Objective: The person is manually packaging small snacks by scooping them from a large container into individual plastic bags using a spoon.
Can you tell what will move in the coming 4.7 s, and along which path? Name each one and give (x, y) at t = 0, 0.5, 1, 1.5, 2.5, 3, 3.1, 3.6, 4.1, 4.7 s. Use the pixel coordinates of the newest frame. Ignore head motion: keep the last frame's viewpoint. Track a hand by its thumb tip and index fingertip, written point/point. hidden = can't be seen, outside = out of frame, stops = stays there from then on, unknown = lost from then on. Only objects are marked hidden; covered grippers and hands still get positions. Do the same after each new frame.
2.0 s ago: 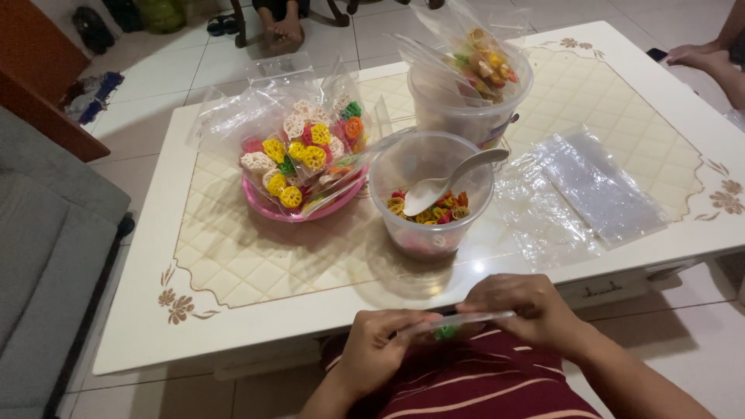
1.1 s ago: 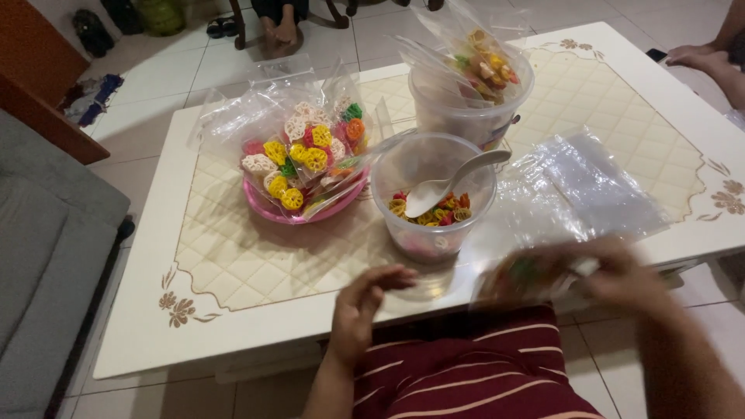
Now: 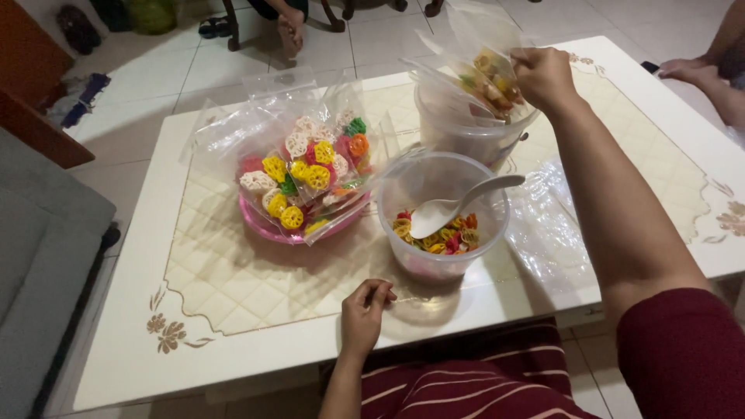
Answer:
filled clear zip bag of snacks: (489, 64) (498, 62) (517, 62) stops
clear plastic zip bag: hidden hidden hidden (596, 202) (638, 281) (528, 285) (529, 290) (488, 280) (395, 277) (385, 297)
clear tub of loose snacks: (442, 219) (442, 219) (442, 219) (439, 217) (451, 234) stops
left hand: (387, 286)/(392, 290) (385, 285)/(392, 290) (388, 281)/(387, 273) (438, 262)/(424, 249) (410, 302)/(410, 298) (499, 397)/(435, 336) (499, 394)/(440, 340) (445, 343)/(442, 345) (469, 350)/(464, 352) (487, 376)/(451, 358)
right hand: (517, 64)/(509, 56) (518, 92)/(516, 90) (551, 191)/(559, 172) (616, 189)/(627, 178) (543, 267)/(545, 248) (501, 285)/(472, 275) (499, 285)/(469, 274) (492, 277)/(469, 267) (451, 358)/(433, 312) (468, 313)/(448, 302)

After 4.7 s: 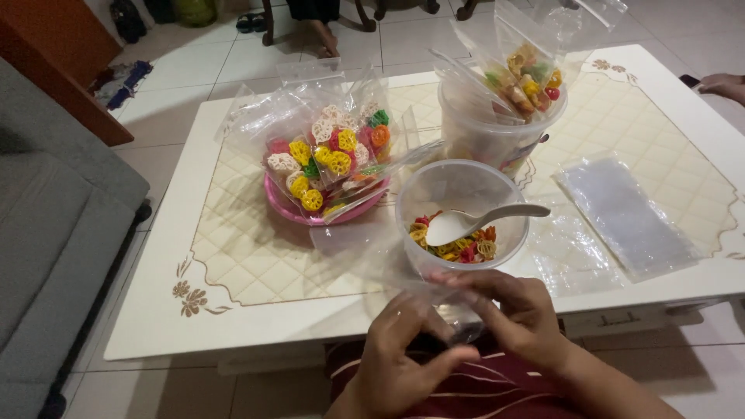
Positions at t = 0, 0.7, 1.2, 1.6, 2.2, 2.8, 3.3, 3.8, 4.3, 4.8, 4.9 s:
clear plastic zip bag: (390, 277) (387, 286) (389, 289) (399, 290) (379, 271) (388, 284) (379, 282) (386, 292) (379, 287) (386, 291) (391, 292)
white plastic spoon: (470, 222) (470, 222) (470, 222) (470, 222) (470, 209) (457, 218) (471, 223) (466, 192) (449, 232) (464, 226) (471, 221)
left hand: (478, 355)/(447, 337) (418, 302)/(418, 291) (423, 295)/(429, 280) (421, 294)/(426, 296) (402, 289)/(356, 250) (412, 295)/(371, 253) (402, 288)/(359, 259) (412, 294)/(373, 260) (402, 291)/(361, 257) (412, 299)/(371, 262) (417, 299)/(375, 262)
right hand: (467, 299)/(449, 287) (453, 284)/(474, 254) (447, 301)/(446, 300) (459, 335)/(447, 332) (503, 200)/(490, 201) (499, 214)/(493, 209) (529, 220)/(522, 215) (512, 199)/(509, 200) (475, 217)/(474, 221) (512, 217)/(512, 211) (520, 218)/(520, 210)

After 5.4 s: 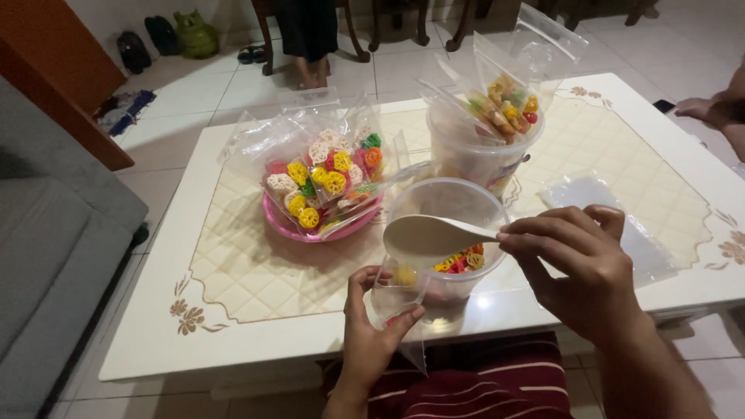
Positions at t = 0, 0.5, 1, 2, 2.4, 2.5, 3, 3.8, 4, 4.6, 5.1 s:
clear plastic zip bag: (398, 305) (401, 317) (383, 307) (407, 307) (373, 300) (369, 297) (376, 302) (378, 304) (378, 305) (380, 306) (373, 307)
white plastic spoon: (448, 236) (454, 234) (439, 241) (450, 217) (454, 226) (436, 240) (444, 244) (429, 231) (431, 235) (432, 235) (424, 235)
left hand: (420, 307)/(383, 274) (424, 317)/(389, 275) (403, 312)/(367, 273) (426, 312)/(391, 268) (393, 304)/(362, 268) (388, 302)/(354, 267) (394, 309)/(362, 270) (396, 311)/(364, 273) (397, 311)/(365, 273) (399, 311)/(367, 273) (392, 312)/(359, 275)
right hand: (508, 236)/(503, 248) (472, 221)/(468, 227) (469, 236)/(467, 230) (514, 218)/(511, 228) (474, 216)/(469, 216) (454, 226)/(450, 226) (471, 233)/(470, 230) (457, 208)/(448, 217) (464, 211)/(451, 217) (462, 213)/(450, 220) (463, 215)/(449, 224)

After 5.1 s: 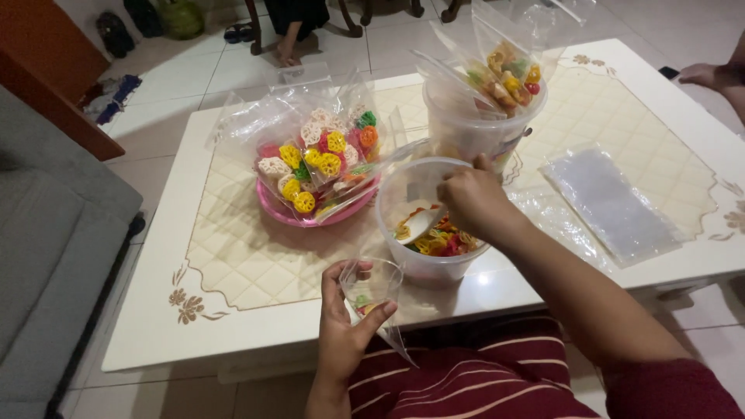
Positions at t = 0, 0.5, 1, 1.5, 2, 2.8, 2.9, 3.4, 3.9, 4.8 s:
clear plastic zip bag: (374, 299) (376, 301) (390, 304) (376, 303) (370, 288) (363, 290) (338, 290) (347, 299) (351, 299) (390, 310)
white plastic spoon: (424, 221) (431, 208) (434, 226) (450, 240) (434, 217) (434, 217) (434, 217) (442, 202) (431, 222) (475, 207)
left hand: (393, 303)/(358, 267) (394, 305)/(360, 268) (410, 308)/(372, 266) (378, 309)/(349, 263) (309, 288)/(329, 250) (303, 300)/(312, 267) (277, 306)/(289, 271) (346, 305)/(311, 262) (370, 306)/(332, 260) (413, 314)/(377, 268)
right hand: (465, 199)/(450, 208) (467, 197)/(462, 189) (492, 214)/(488, 222) (474, 229)/(467, 223) (435, 314)/(438, 311) (437, 325)/(458, 332) (450, 343)/(448, 310) (463, 186)/(452, 184) (453, 208)/(450, 207) (524, 202)/(519, 192)

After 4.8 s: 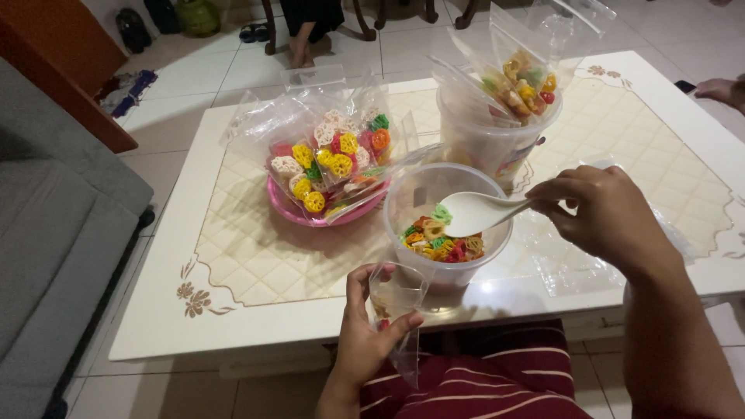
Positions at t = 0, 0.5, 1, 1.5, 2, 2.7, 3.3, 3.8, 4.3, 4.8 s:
clear plastic zip bag: (396, 311) (402, 312) (396, 312) (391, 310) (396, 313) (399, 318) (378, 316) (381, 315) (398, 318) (397, 318)
white plastic spoon: (485, 212) (455, 222) (470, 213) (452, 218) (458, 204) (447, 239) (449, 230) (463, 226) (473, 213) (446, 221)
left hand: (419, 315)/(385, 268) (425, 315)/(390, 270) (418, 315)/(384, 271) (412, 315)/(375, 271) (420, 314)/(384, 269) (423, 313)/(387, 268) (387, 326)/(360, 267) (402, 321)/(368, 271) (421, 318)/(389, 273) (419, 316)/(386, 274)
right hand: (535, 208)/(530, 199) (516, 218)/(508, 215) (506, 194)/(500, 207) (473, 206)/(482, 214) (495, 204)/(500, 201) (503, 237)/(500, 240) (470, 215)/(469, 216) (502, 219)/(504, 212) (517, 212)/(523, 205) (466, 208)/(464, 207)

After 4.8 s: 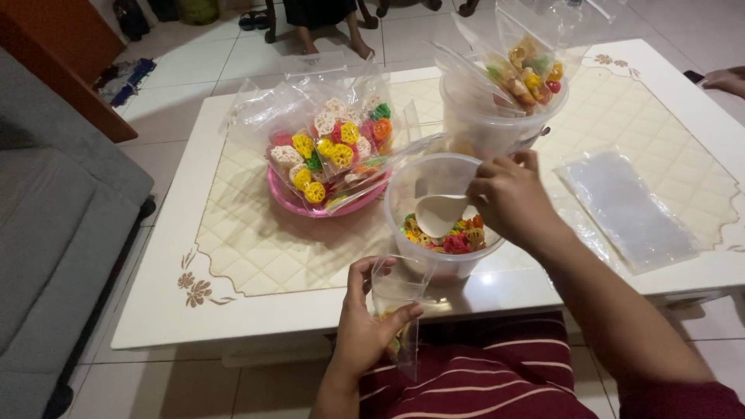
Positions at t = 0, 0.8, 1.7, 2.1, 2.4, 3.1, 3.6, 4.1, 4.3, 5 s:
white plastic spoon: (448, 211) (463, 204) (442, 226) (441, 214) (458, 202) (432, 212) (443, 193) (450, 234) (453, 229) (440, 219)
left hand: (420, 306)/(387, 264) (417, 307)/(383, 265) (405, 306)/(371, 264) (415, 307)/(382, 264) (412, 306)/(377, 264) (408, 305)/(375, 263) (412, 305)/(377, 264) (406, 304)/(372, 260) (408, 305)/(374, 262) (419, 306)/(383, 262)
right hand: (469, 198)/(467, 197) (513, 205)/(521, 193) (470, 217)/(474, 206) (494, 209)/(496, 212) (481, 191)/(479, 186) (461, 203)/(461, 198) (485, 196)/(490, 199) (471, 221)/(470, 221) (482, 212)/(482, 206) (488, 217)/(493, 207)

